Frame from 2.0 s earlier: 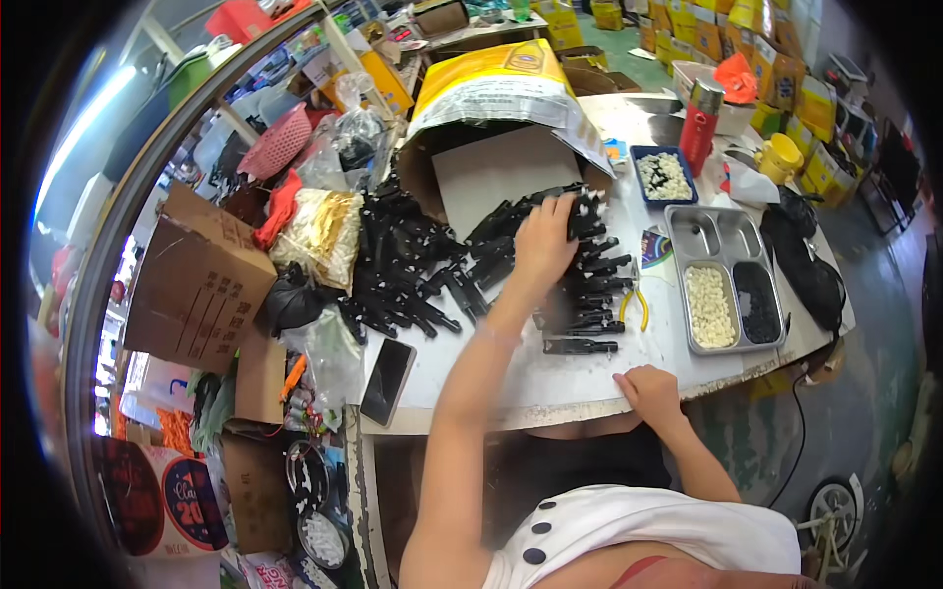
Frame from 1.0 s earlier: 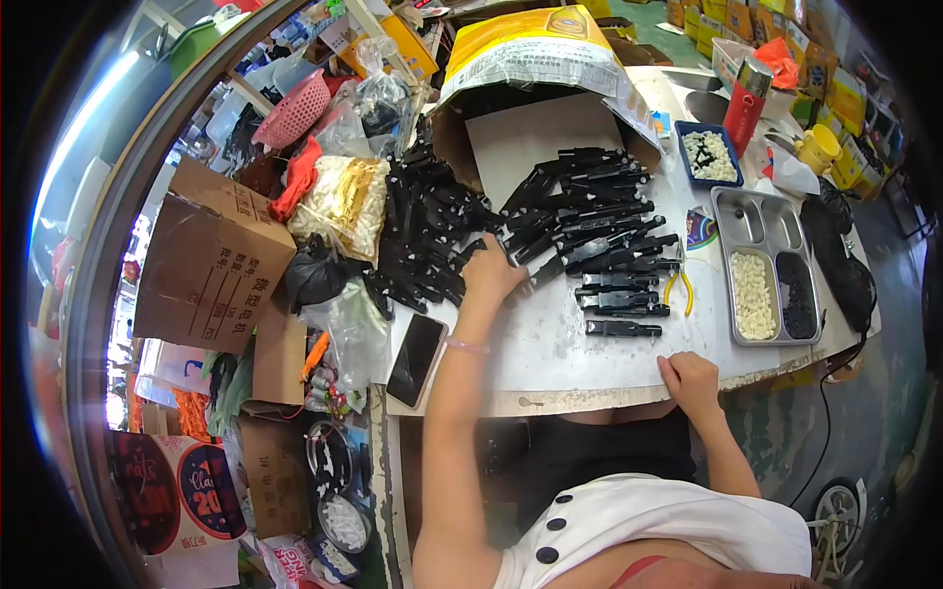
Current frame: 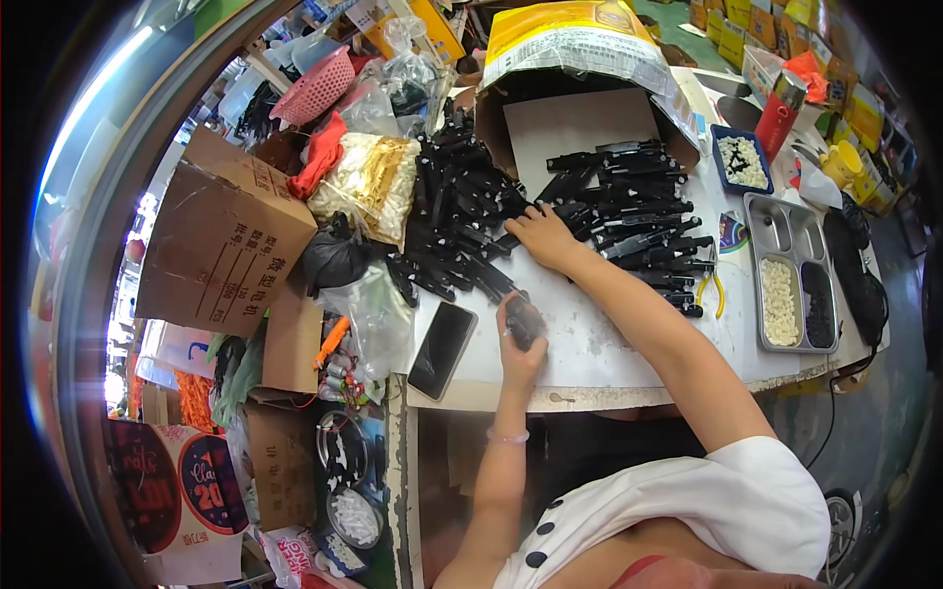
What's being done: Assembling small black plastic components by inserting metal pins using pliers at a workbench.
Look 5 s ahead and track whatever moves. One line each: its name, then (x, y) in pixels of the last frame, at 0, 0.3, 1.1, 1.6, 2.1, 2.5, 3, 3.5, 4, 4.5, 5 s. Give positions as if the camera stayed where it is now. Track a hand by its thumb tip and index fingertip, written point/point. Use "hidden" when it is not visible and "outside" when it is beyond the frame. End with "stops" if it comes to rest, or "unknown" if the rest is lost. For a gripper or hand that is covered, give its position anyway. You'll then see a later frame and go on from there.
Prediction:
bundle of black plastic parts: (523, 321) (520, 332) (555, 369) (586, 384) (561, 384) (594, 372) (567, 370) (672, 365) (677, 369) (695, 373) (696, 375)
long black plastic part: (507, 241) (528, 235) (654, 334) hidden hidden hidden hidden hidden hidden hidden hidden
long black plastic part: hidden (517, 268) (517, 268) (517, 268) (573, 336) hidden hidden hidden hidden hidden hidden
left hand: (541, 339)/(514, 294) (536, 339)/(508, 296) (584, 374)/(579, 334) (611, 386)/(583, 354) (587, 374)/(567, 356) (607, 386)/(594, 347) (598, 373)/(582, 353) (690, 373)/(669, 345) (696, 376)/(675, 349) (708, 373)/(694, 348) (704, 382)/(696, 348)
right hand: (525, 236)/(513, 227) (548, 231)/(541, 215) (628, 347)/(634, 330) (549, 301)/(540, 289) (567, 321)/(566, 307) (604, 367)/(587, 347) (823, 310)/(827, 305) (800, 319)/(803, 315) (805, 316)/(809, 314) (802, 305)/(809, 302) (731, 355)/(732, 343)

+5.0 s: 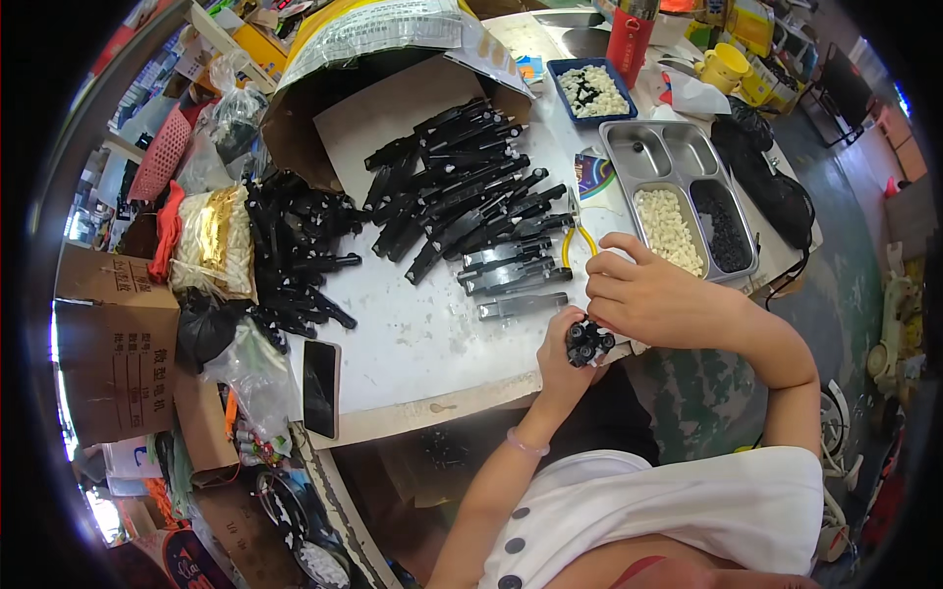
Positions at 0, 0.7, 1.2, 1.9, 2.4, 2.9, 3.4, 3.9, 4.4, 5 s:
bundle of black plastic parts: (586, 342) (590, 339) (568, 347) (567, 347) (567, 345) (567, 345) (583, 340) (578, 343) (585, 339) (586, 339)
right hand: (612, 319)/(609, 305) (633, 319)/(617, 319) (721, 243)/(724, 238) (706, 236)/(710, 232) (708, 239)/(711, 234) (711, 233)/(716, 229) (705, 215)/(710, 212) (704, 227)/(709, 223) (628, 334)/(631, 320) (645, 345)/(625, 339)

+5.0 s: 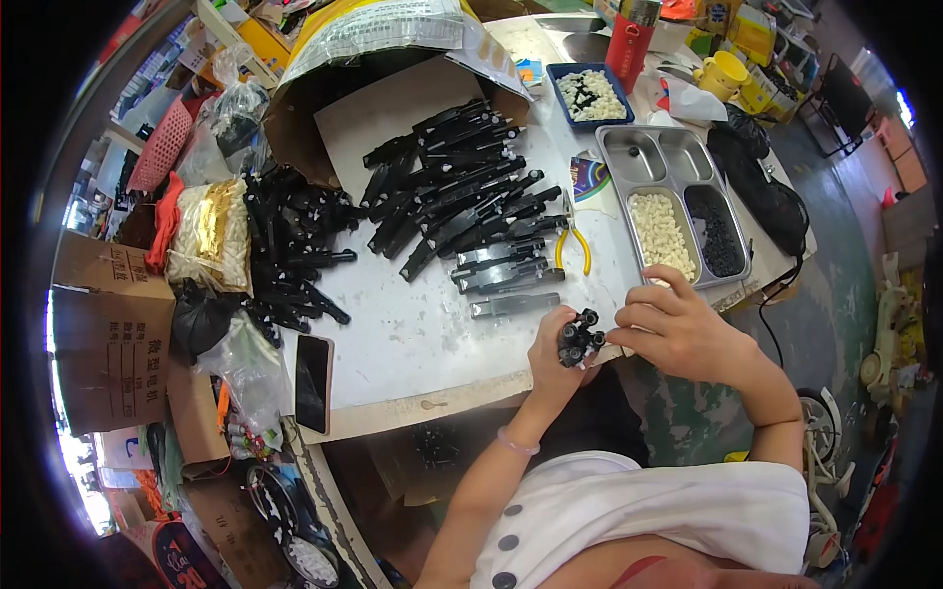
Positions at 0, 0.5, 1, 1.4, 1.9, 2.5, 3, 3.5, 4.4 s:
right hand: (637, 345)/(618, 339) (715, 234)/(713, 225) (702, 234)/(705, 231) (701, 235)/(705, 232) (655, 277)/(660, 265) (601, 338)/(589, 326) (610, 331)/(588, 330) (737, 220)/(739, 211) (711, 222)/(715, 219)

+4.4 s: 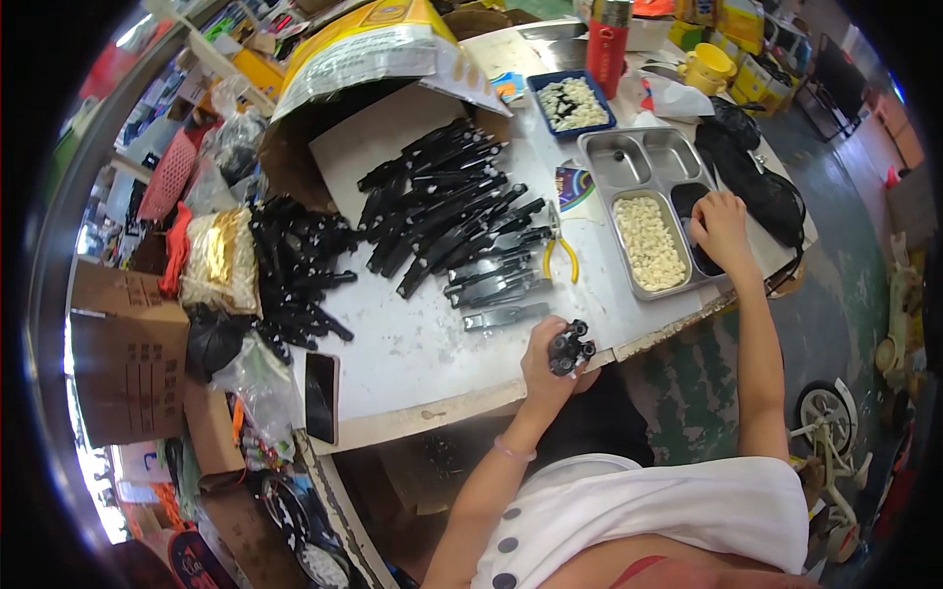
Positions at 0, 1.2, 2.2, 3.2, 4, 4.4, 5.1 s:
right hand: (697, 220)/(701, 216) (598, 361)/(582, 365) (651, 260)/(652, 252) (625, 273)/(618, 259) (643, 257)/(649, 252) (662, 240)/(661, 238) (587, 332)/(589, 324)

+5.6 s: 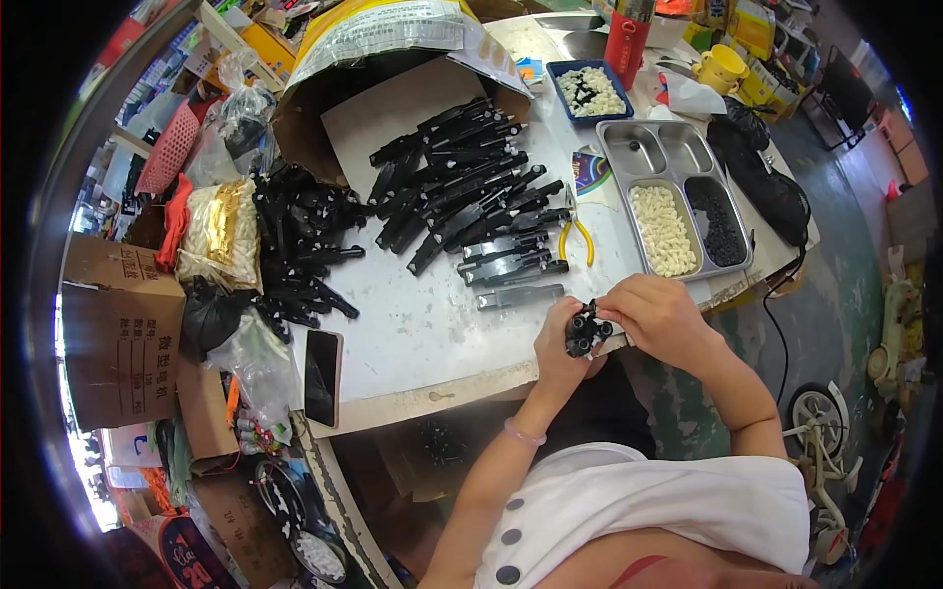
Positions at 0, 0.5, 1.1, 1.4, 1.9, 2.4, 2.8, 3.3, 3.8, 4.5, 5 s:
right hand: (604, 315)/(609, 306) (623, 324)/(622, 313) (646, 232)/(654, 228) (662, 219)/(665, 215) (624, 332)/(624, 318) (603, 337)/(619, 328) (623, 342)/(627, 334) (619, 364)/(616, 354) (630, 471)/(582, 501) (624, 447)/(558, 540) (652, 210)/(648, 208)

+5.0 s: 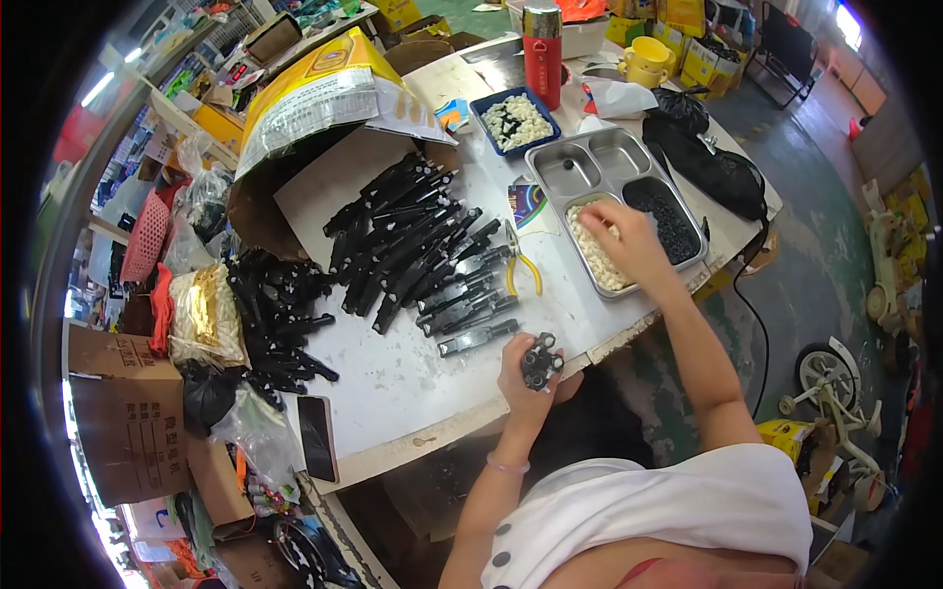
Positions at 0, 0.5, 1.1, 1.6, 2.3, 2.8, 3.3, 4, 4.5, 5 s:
right hand: (585, 229)/(583, 227) (606, 234)/(609, 229) (608, 237)/(609, 231) (551, 361)/(541, 351) (555, 360)/(546, 347) (560, 372)/(563, 363) (614, 253)/(619, 246) (625, 240)/(623, 234) (548, 383)/(551, 373) (556, 379)/(555, 370)

